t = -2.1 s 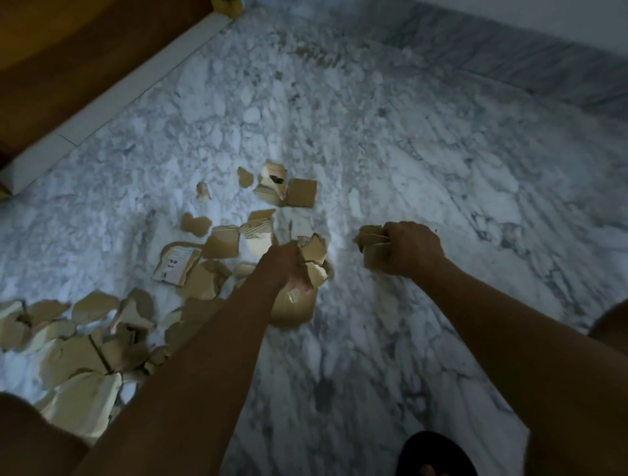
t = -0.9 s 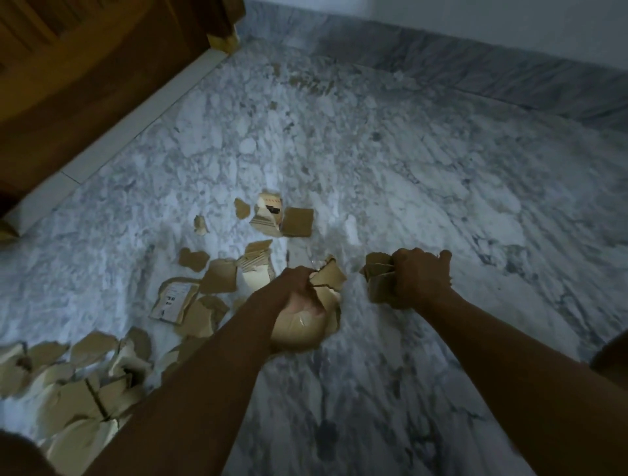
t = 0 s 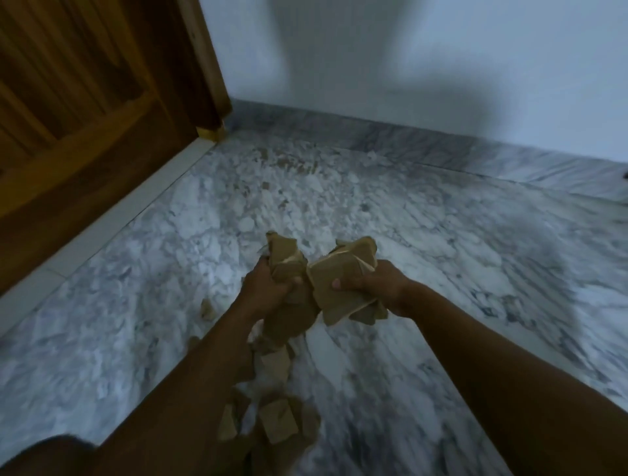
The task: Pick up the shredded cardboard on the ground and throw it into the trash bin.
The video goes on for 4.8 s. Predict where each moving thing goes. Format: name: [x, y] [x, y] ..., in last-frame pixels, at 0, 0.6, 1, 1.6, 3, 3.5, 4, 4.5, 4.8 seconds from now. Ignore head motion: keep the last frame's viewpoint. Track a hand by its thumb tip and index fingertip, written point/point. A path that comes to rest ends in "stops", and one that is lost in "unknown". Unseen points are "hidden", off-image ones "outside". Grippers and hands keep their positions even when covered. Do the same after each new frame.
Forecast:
bunch of torn cardboard pieces: [289, 290] [270, 313] [271, 326] [224, 315] [326, 258] outside outside outside outside
bunch of torn cardboard pieces: [345, 281] [345, 312] [330, 301] [322, 318] [398, 263] outside outside outside outside
left hand: [306, 279]/[281, 254] [288, 305]/[259, 269] [281, 314]/[272, 307] [239, 300]/[233, 294] [337, 227]/[324, 227] outside unknown
right hand: [332, 285]/[343, 271] [344, 319]/[343, 303] [326, 311]/[331, 289] [317, 323]/[307, 295] [385, 261]/[393, 249] outside unknown

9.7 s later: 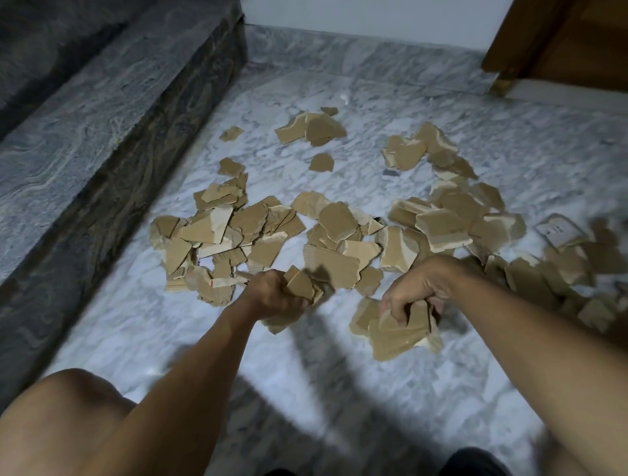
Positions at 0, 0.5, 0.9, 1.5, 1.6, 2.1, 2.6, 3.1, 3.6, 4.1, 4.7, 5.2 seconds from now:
bunch of torn cardboard pieces: [296, 296] [317, 292] [322, 290] [310, 302] [309, 293] [341, 268] [307, 285] [307, 288] [308, 297] [334, 255] [344, 224] [340, 211]
bunch of torn cardboard pieces: [396, 329] [399, 321] [391, 313] [366, 316] [360, 320] [406, 328] [354, 266] [365, 251] [358, 302] [410, 257] [395, 251] [404, 241]
left hand: [306, 303]/[296, 298] [328, 298]/[319, 285] [332, 299]/[320, 285] [316, 309]/[311, 305] [315, 302]/[309, 299] [339, 285]/[350, 253] [302, 301]/[304, 279] [302, 300]/[299, 285] [305, 309]/[300, 295] [333, 266]/[328, 254] [349, 224]/[338, 213] [342, 213]/[336, 197]
right hand: [403, 329]/[391, 326] [400, 319]/[397, 309] [391, 308]/[393, 299] [364, 317]/[373, 291] [362, 320]/[369, 294] [403, 331]/[406, 321] [347, 265]/[358, 244] [358, 257]/[372, 227] [358, 314]/[361, 282] [406, 275]/[414, 246] [387, 241]/[408, 239] [402, 248]/[415, 227]

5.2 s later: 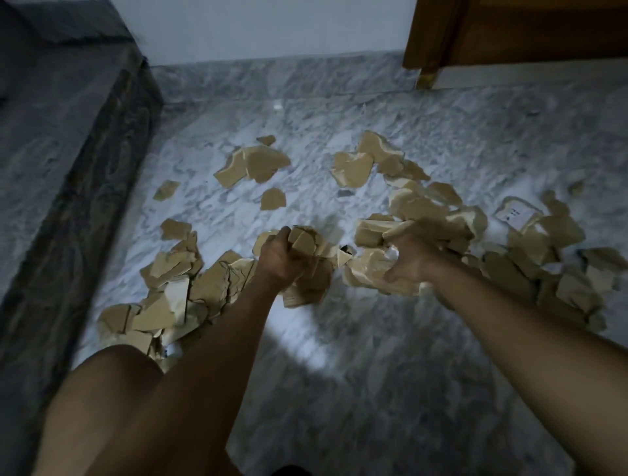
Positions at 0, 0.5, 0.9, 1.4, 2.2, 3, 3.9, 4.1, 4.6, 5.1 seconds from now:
bunch of torn cardboard pieces: [305, 265] [315, 278] [316, 282] [294, 284] [305, 289] [309, 294] [296, 307] [304, 307] [313, 308] [321, 297]
bunch of torn cardboard pieces: [379, 271] [371, 284] [372, 285] [369, 303] [403, 277] [356, 300] [361, 313] [361, 313] [395, 296] [423, 304]
left hand: [308, 259]/[297, 243] [322, 289]/[313, 268] [326, 299]/[316, 268] [302, 292]/[289, 284] [309, 298]/[305, 282] [318, 314]/[302, 281] [307, 321]/[289, 306] [316, 316]/[305, 297] [323, 321]/[307, 279] [324, 312]/[324, 281]
right hand: [378, 281]/[385, 252] [378, 293]/[383, 279] [372, 303]/[375, 282] [368, 325]/[370, 297] [405, 289]/[406, 254] [349, 313]/[361, 282] [361, 335]/[364, 296] [350, 334]/[362, 294] [402, 310]/[391, 280] [411, 318]/[415, 285]

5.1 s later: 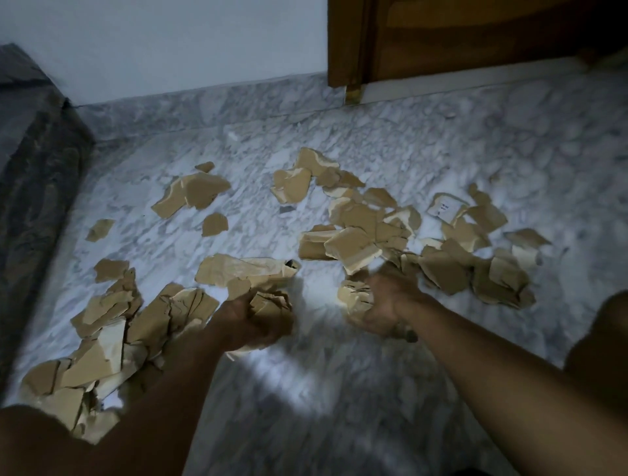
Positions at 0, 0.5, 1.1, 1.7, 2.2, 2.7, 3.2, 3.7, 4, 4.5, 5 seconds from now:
bunch of torn cardboard pieces: [265, 316] [376, 282] [405, 296] [448, 272] [442, 263] [493, 291] [506, 289] [447, 251] [438, 252] [443, 245] [544, 242]
bunch of torn cardboard pieces: [365, 306] [506, 262] [507, 274] [550, 259] [489, 278] [561, 334] [559, 336] [502, 282] [487, 281] [490, 282] outside
left hand: [268, 331]/[267, 299] [388, 295]/[374, 278] [423, 306]/[402, 288] [475, 283]/[447, 267] [445, 277]/[440, 262] [488, 308]/[496, 265] [512, 303]/[511, 294] [458, 261]/[455, 251] [453, 264]/[450, 253] [462, 256]/[456, 240] [574, 247]/[549, 231]
right hand: [355, 322]/[357, 289] [503, 256]/[511, 257] [497, 272]/[511, 271] [544, 254]/[561, 244] [491, 275]/[505, 273] [549, 332]/[580, 338] [550, 338]/[574, 342] [497, 278]/[511, 278] [490, 281]/[499, 278] [501, 287]/[513, 275] outside

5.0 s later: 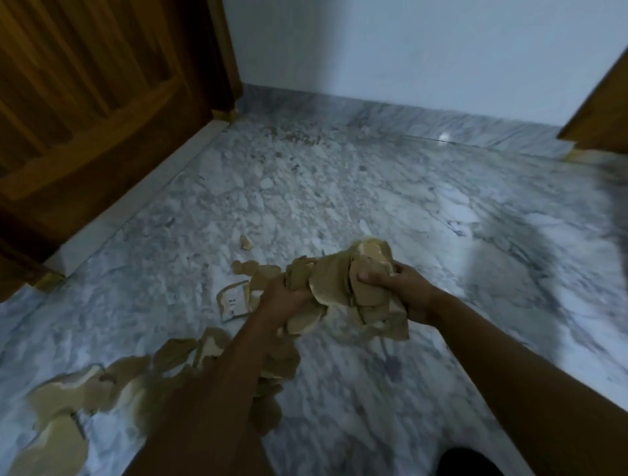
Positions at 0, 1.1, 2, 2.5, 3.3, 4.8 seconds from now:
bunch of torn cardboard pieces: [304, 292] outside hidden hidden hidden hidden
bunch of torn cardboard pieces: [363, 287] outside hidden hidden hidden hidden
left hand: [319, 287]/[301, 278] outside outside/[605, 130] [322, 190]/[305, 200] [271, 281]/[263, 278] [257, 239]/[247, 243]
right hand: [361, 278]/[362, 268] outside outside/[626, 150] [350, 220]/[356, 212] [313, 290]/[299, 270] [309, 269]/[304, 261]

